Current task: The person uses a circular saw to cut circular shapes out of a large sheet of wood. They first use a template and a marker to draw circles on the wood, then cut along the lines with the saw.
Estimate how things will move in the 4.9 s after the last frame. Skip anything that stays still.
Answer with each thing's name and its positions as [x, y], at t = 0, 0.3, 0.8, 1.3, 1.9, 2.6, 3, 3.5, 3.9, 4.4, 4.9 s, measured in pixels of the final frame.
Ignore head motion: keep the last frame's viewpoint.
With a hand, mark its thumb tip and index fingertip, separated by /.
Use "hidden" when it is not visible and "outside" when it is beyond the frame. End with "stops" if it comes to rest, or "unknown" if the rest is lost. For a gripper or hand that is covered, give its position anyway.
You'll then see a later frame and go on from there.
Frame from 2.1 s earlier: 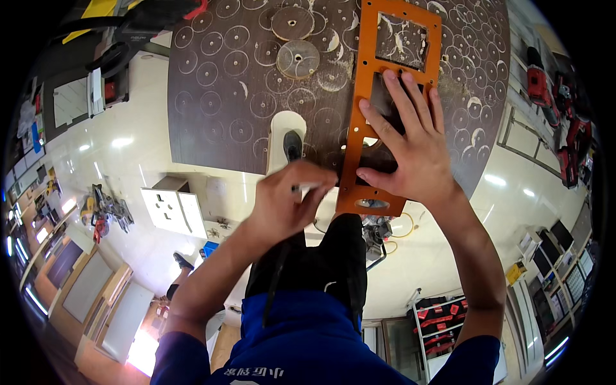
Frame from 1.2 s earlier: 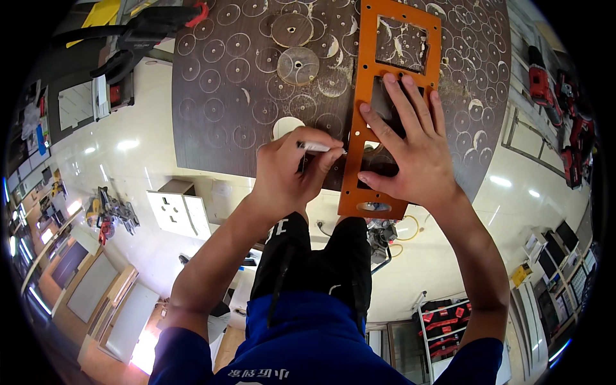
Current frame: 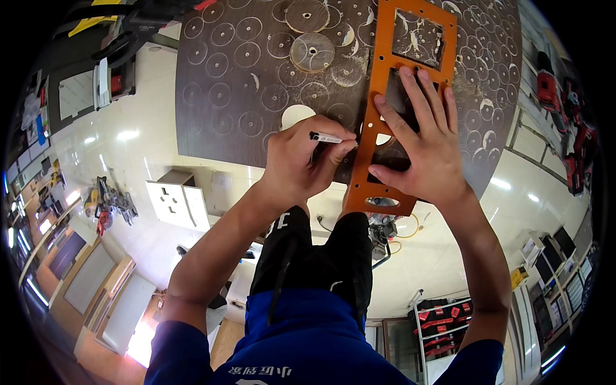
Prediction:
white marker pen: [330, 139] [328, 138] [325, 128] [335, 125] [334, 131] [332, 125] [335, 134] [336, 132] [332, 141] [330, 159] [329, 175]
left hand: [352, 142]/[345, 135] [351, 141]/[344, 132] [352, 137]/[342, 127] [356, 133]/[345, 124] [355, 135]/[346, 125] [356, 126]/[349, 116] [355, 132]/[351, 123] [355, 128]/[352, 119] [353, 140]/[351, 130] [348, 159]/[346, 150] [344, 171]/[346, 165]

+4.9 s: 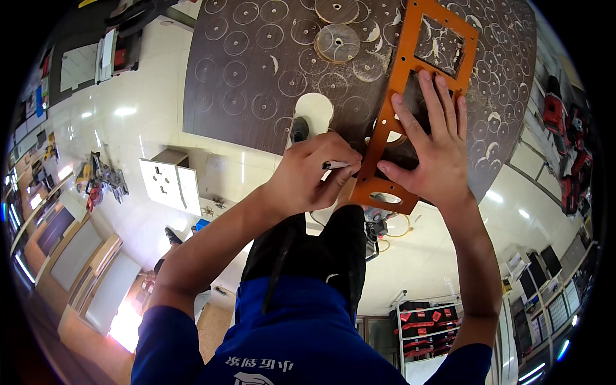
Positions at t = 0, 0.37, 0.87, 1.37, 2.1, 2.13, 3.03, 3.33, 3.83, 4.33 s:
white marker pen: [338, 165] [340, 156] [330, 175] [330, 180] [265, 157] [262, 168] [161, 189] [206, 147] [501, 89] hidden
orange rectangular template: [421, 100] [420, 99] [418, 98] [420, 100] [419, 101] [421, 101] [480, 88] [490, 64] [499, 59] [499, 59]
left hand: [352, 162]/[356, 156] [352, 164]/[357, 158] [348, 169]/[354, 165] [344, 175]/[351, 171] [291, 158]/[282, 149] [286, 170]/[279, 163] [167, 187]/[168, 183] [212, 144]/[212, 139] [509, 107]/[501, 60] [513, 79]/[511, 62]
right hand: [389, 162]/[394, 97] [391, 160]/[394, 96] [391, 160]/[394, 95] [390, 158]/[394, 97] [388, 157]/[394, 97] [389, 159]/[397, 99] [470, 98]/[475, 93] [482, 77]/[485, 68] [528, 172]/[530, 166] [579, 172]/[583, 177]

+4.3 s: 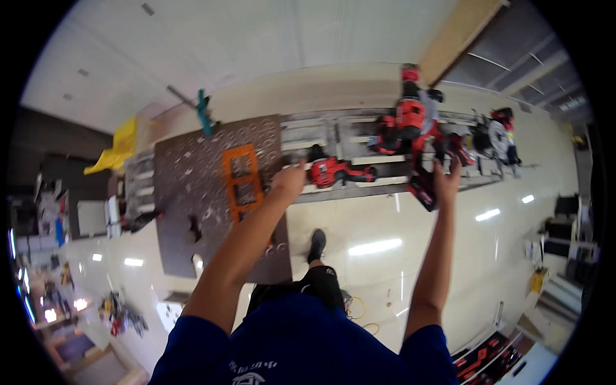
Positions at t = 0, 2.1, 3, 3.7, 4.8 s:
red and black cordless circular saw: [412, 116] [255, 314] [227, 302] stops
left hand: [302, 176]/[300, 164] [176, 268]/[175, 263] [205, 280]/[213, 280] [179, 262]/[191, 261] [178, 264]/[188, 260]
right hand: [435, 161]/[452, 154] [264, 349]/[271, 344] [231, 339]/[234, 341] [236, 342]/[241, 334] [237, 339]/[242, 334]

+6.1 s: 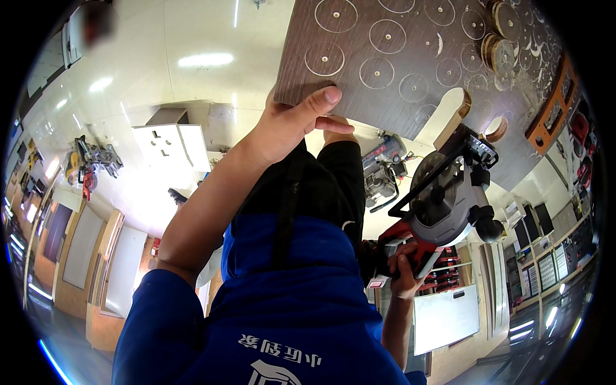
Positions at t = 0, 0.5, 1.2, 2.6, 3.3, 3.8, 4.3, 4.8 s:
right hand: [401, 256]/[406, 253] [400, 256]/[405, 251] [401, 255]/[406, 248] [401, 254]/[407, 250] [433, 276]/[408, 247] [414, 267]/[409, 245] [408, 256]/[410, 244] [410, 256]/[406, 247]

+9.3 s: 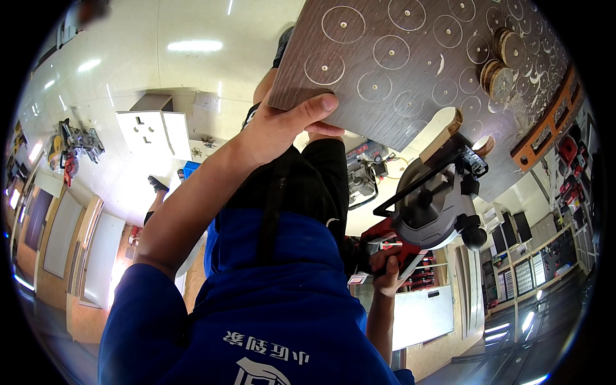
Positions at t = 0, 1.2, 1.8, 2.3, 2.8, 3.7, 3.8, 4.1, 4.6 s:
red and black cordless circular saw: [428, 205] [431, 204] [433, 203] [436, 202] [438, 201] [442, 199] stops
left hand: [333, 97]/[336, 70] [332, 97]/[329, 70] [330, 100]/[325, 69] [329, 98]/[328, 70] [331, 98]/[328, 70] [325, 101]/[326, 80] stops
right hand: [391, 258]/[387, 255] [395, 256]/[389, 256] [397, 258]/[390, 256] [400, 257]/[393, 255] [402, 257]/[394, 255] [406, 254]/[399, 253] stops

